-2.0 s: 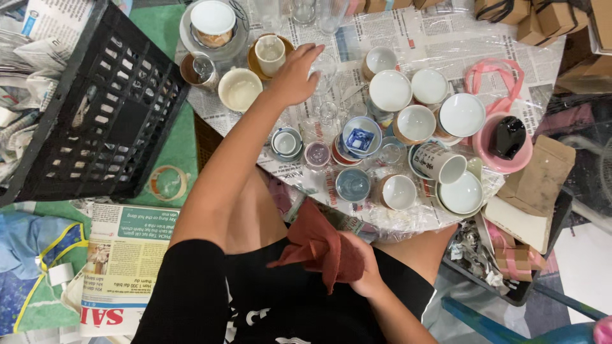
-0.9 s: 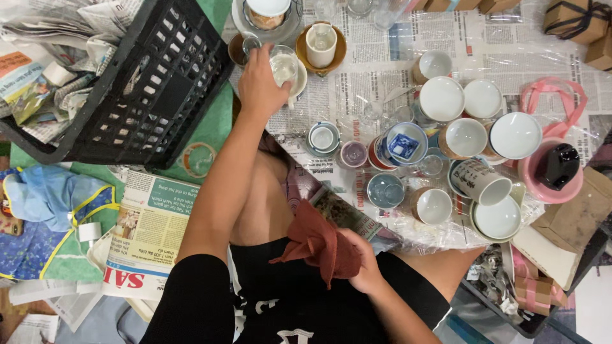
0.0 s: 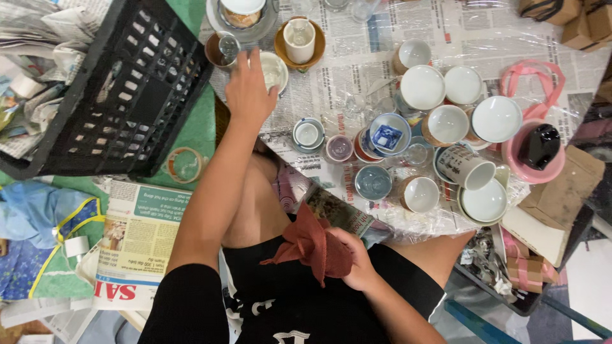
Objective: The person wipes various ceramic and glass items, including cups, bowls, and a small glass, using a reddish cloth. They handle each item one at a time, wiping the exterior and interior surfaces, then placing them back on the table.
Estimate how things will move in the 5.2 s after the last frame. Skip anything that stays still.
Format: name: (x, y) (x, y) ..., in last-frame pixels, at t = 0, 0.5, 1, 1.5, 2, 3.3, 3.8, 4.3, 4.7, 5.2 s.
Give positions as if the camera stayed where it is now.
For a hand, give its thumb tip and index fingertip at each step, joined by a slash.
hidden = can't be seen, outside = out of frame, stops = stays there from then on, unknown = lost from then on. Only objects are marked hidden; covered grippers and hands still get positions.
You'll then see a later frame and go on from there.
reddish cloth: (313, 247) (321, 246) (327, 247) (365, 244) (337, 277) (351, 301) (414, 297) (389, 293) (345, 316) (360, 294)
small clear footed glass: (353, 106) (354, 106) (335, 86) (326, 261) (316, 264) (308, 288) (337, 324) (347, 321) (324, 315) (332, 304)
left hand: (274, 89)/(254, 51) (350, 120)/(365, 88) (335, 89)/(336, 64) (336, 268)/(342, 249) (333, 276)/(334, 247) (323, 284)/(314, 279) (336, 300)/(326, 292) (340, 302)/(330, 293) (340, 317)/(330, 305) (340, 299)/(340, 290)
right hand: (322, 257)/(319, 241) (330, 254)/(326, 238) (345, 256)/(341, 236) (383, 242)/(378, 226) (352, 326)/(336, 294) (362, 323)/(367, 291) (445, 327)/(460, 285) (400, 319)/(395, 305) (336, 341)/(340, 292) (351, 311)/(358, 283)

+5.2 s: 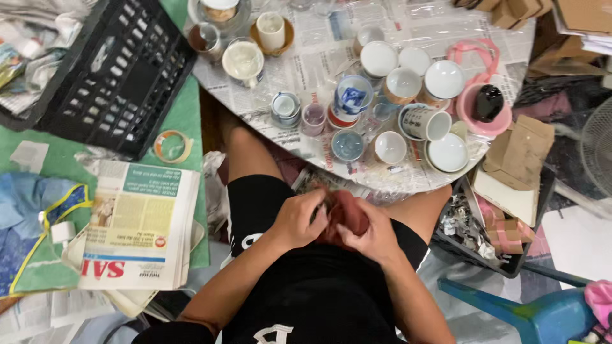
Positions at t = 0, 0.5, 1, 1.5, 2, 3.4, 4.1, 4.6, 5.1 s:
reddish cloth: (344, 216) (342, 220) (363, 224) (362, 228) (368, 234) (438, 183) (327, 270) (341, 243) (407, 202)
small clear footed glass: (319, 211) (322, 220) (336, 228) (336, 218) (341, 232) (324, 219) (322, 217) (321, 215) (273, 223)
left hand: (326, 210)/(326, 205) (322, 212)/(322, 209) (344, 243)/(336, 212) (334, 223)/(330, 211) (340, 246)/(343, 227) (314, 208)/(316, 202) (323, 270)/(321, 231) (302, 212)/(308, 210) (261, 195)/(288, 211)
right hand: (338, 231)/(342, 208) (344, 224)/(346, 205) (387, 213)/(364, 191) (372, 238)/(365, 211) (391, 237)/(366, 218) (382, 195)/(390, 146) (337, 269)/(320, 256) (360, 246)/(351, 214) (430, 204)/(429, 184)

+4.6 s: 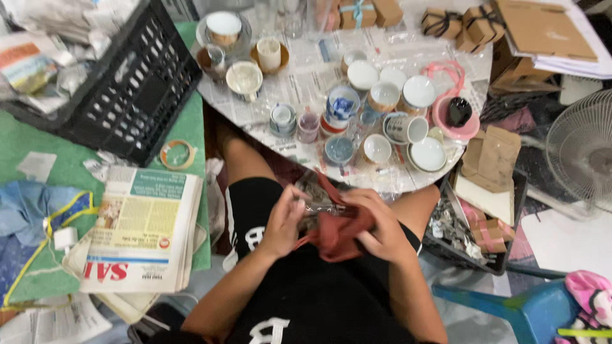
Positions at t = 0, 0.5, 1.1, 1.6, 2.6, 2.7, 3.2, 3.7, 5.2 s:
reddish cloth: (339, 229) (399, 198) (393, 205) (372, 221) (348, 213) (349, 212) (392, 209) (355, 200) (342, 219)
small clear footed glass: (320, 207) (277, 213) (295, 221) (323, 219) (349, 228) (352, 231) (340, 225) (342, 227) hidden
left hand: (303, 204)/(308, 204) (265, 188)/(290, 202) (277, 190)/(298, 206) (293, 198)/(311, 206) (349, 255)/(349, 232) (348, 257)/(353, 233) (339, 224)/(341, 208) (342, 236)/(345, 211) (328, 200)/(335, 188)
right hand: (357, 232)/(348, 202) (420, 197)/(419, 181) (400, 205)/(394, 196) (397, 208)/(381, 200) (368, 207)/(363, 189) (365, 208)/(359, 194) (453, 194)/(417, 180) (389, 202)/(347, 178) (333, 233)/(334, 214)

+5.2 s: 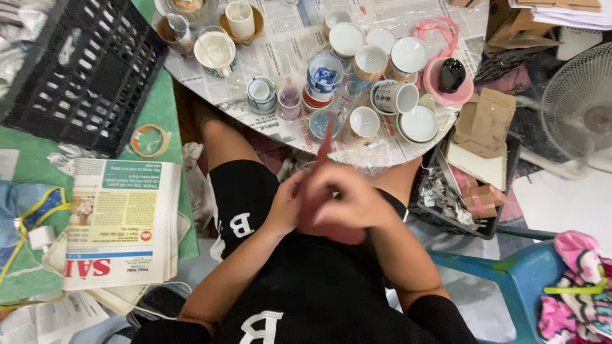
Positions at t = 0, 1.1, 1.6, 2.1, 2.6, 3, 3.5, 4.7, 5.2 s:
reddish cloth: (323, 201) (302, 203) (311, 216) (318, 222) (316, 215) (308, 216) (317, 217) (321, 233) (322, 215)
left hand: (310, 180)/(317, 167) (326, 219)/(328, 202) (313, 225)/(329, 212) (312, 226)/(315, 198) (303, 216)/(309, 193) (303, 223)/(316, 211) (307, 224)/(310, 190) (317, 216)/(320, 184) (310, 207)/(306, 174)
right hand: (315, 216)/(315, 196) (344, 203)/(341, 196) (340, 243)/(342, 228) (355, 210)/(350, 203) (358, 193)/(350, 190) (344, 219)/(344, 209) (356, 197)/(348, 193) (319, 227)/(308, 205) (325, 198)/(321, 183)

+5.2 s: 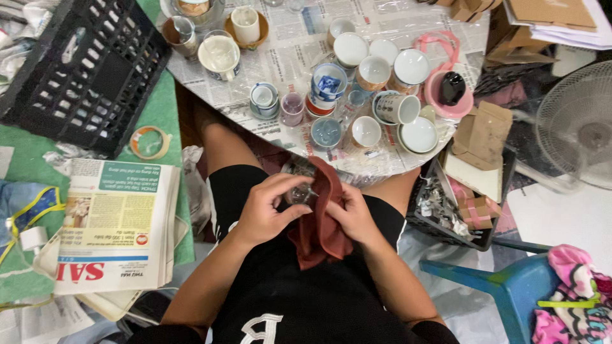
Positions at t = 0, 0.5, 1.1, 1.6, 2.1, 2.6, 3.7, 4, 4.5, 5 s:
reddish cloth: (320, 220) (330, 201) (337, 225) (332, 186) (302, 199) (369, 205) (326, 187) (317, 189) (311, 186) (297, 213)
small clear footed glass: (299, 194) (296, 204) (311, 196) (303, 177) (310, 184) (318, 193) (296, 175) hidden hidden hidden
left hand: (310, 212)/(307, 178) (310, 211)/(316, 201) (326, 214)/(326, 179) (313, 191)/(313, 162) (315, 191)/(315, 162) (323, 207)/(312, 177) (306, 182)/(308, 157) (289, 175)/(299, 153) (280, 179)/(288, 155) (281, 196)/(279, 161)
right hand: (324, 202)/(320, 188) (339, 209)/(338, 192) (337, 189)/(325, 188) (337, 182)/(334, 173) (319, 202)/(326, 168) (363, 182)/(371, 160) (329, 203)/(349, 179) (325, 210)/(346, 172) (362, 205)/(358, 171) (332, 231)/(330, 217)

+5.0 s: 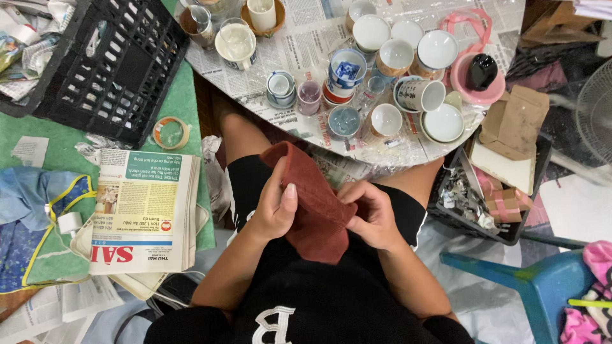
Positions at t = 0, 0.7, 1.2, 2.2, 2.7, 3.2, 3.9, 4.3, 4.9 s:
reddish cloth: (311, 205) (330, 216) (344, 215) (347, 221) (341, 212) (338, 193) (342, 225) (341, 206) (362, 189)
small clear footed glass: hidden (300, 174) (310, 187) (314, 192) (306, 184) (305, 184) (330, 198) (323, 183) (333, 192)
left hand: (295, 189)/(293, 153) (312, 171)/(316, 171) (322, 192)/(323, 174) (326, 203)/(329, 178) (316, 187)/(319, 170) (316, 190)/(319, 175) (334, 213)/(346, 182) (334, 198)/(334, 166) (345, 199)/(333, 185)
right hand: (347, 224)/(345, 210) (357, 210)/(353, 192) (385, 189)/(367, 194) (379, 223)/(374, 202) (371, 204)/(363, 190) (356, 224)/(351, 179) (346, 217)/(337, 198) (339, 204)/(343, 178) (378, 195)/(378, 187)

